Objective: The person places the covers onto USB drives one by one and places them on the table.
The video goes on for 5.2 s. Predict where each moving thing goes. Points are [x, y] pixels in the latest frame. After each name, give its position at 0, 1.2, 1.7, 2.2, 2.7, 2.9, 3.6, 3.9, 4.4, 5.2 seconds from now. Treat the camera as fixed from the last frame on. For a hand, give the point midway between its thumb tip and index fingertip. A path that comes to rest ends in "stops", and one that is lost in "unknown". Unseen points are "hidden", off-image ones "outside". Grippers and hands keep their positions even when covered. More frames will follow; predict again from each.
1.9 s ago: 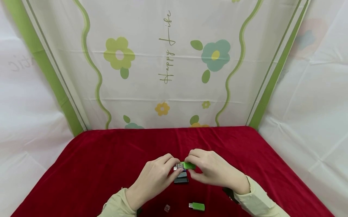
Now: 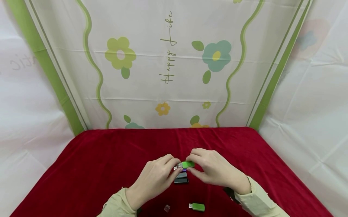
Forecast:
green USB drive: [188, 165] [186, 167] [187, 169] [186, 169] [185, 169] [185, 170] [182, 180] [182, 184] stops
clear plastic USB cap: [178, 165] [180, 168] [181, 170] [179, 169] [178, 170] [178, 170] [176, 181] [176, 186] stops
left hand: [180, 170] [180, 174] [181, 174] [180, 174] [178, 174] [178, 174] [167, 181] [167, 182] [167, 185] [167, 187]
right hand: [189, 169] [188, 173] [187, 174] [188, 173] [187, 173] [186, 174] [185, 184] [185, 188] [185, 189] [198, 207]

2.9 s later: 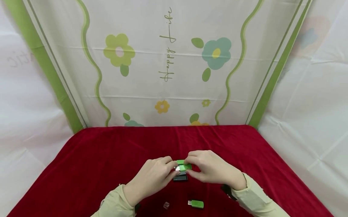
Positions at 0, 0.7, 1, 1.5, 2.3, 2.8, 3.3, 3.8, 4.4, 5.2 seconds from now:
green USB drive: [185, 168] [182, 178] [182, 182] [180, 183] [183, 183] stops
clear plastic USB cap: [178, 168] [176, 179] [176, 184] stops
green USB drive: [196, 204] [196, 204] [196, 204] [196, 204] [196, 204] [194, 203] [193, 201] [197, 181] [198, 177] [198, 177]
left hand: [177, 172] [167, 179] [166, 180] [166, 183] [167, 185] [167, 186] [166, 186] [167, 188] [168, 199] [167, 208]
right hand: [186, 172] [184, 182] [184, 186] [184, 187] [198, 204] [198, 207] [199, 200] [200, 186] [201, 181] [201, 181]

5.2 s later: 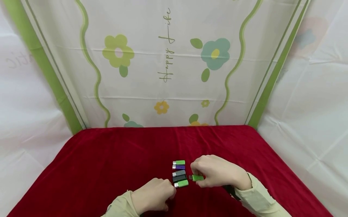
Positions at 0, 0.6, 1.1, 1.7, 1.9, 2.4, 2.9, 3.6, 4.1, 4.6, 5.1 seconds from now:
green USB drive: [197, 178] [197, 177] [196, 178] [197, 178] [196, 179] [197, 176] [195, 167] [190, 162] [187, 164] stops
clear plastic USB cap: hidden hidden hidden hidden hidden hidden [172, 176] [174, 163] stops
left hand: [166, 209] [165, 209] [165, 209] [167, 209] [168, 209] [170, 203] [173, 181] [176, 166] [178, 169] stops
right hand: [200, 182] [199, 182] [199, 182] [199, 183] [199, 182] [200, 180] [196, 171] [191, 166] [188, 168] stops

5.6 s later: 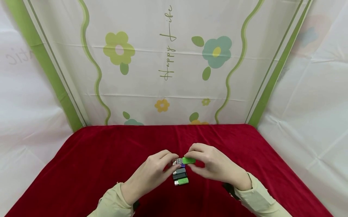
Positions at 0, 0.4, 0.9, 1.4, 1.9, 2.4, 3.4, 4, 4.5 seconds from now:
green USB drive: [188, 160] [188, 161] [186, 162] [185, 164] [183, 174] [182, 186] [182, 188] [185, 188] [185, 188]
clear plastic USB cap: [177, 162] [177, 162] [178, 163] [179, 164] [177, 175] [177, 187] stops
left hand: [179, 167] [179, 168] [179, 169] [179, 170] [167, 172] [167, 176] [165, 182] [166, 179] [157, 171]
right hand: [188, 165] [188, 166] [187, 167] [185, 169] [185, 180] [186, 190] [187, 190] [191, 177] [197, 165]

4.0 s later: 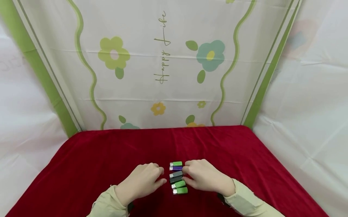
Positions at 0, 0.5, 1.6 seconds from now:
left hand: [162, 183] [153, 175] [123, 155]
right hand: [187, 180] [192, 167] [213, 145]

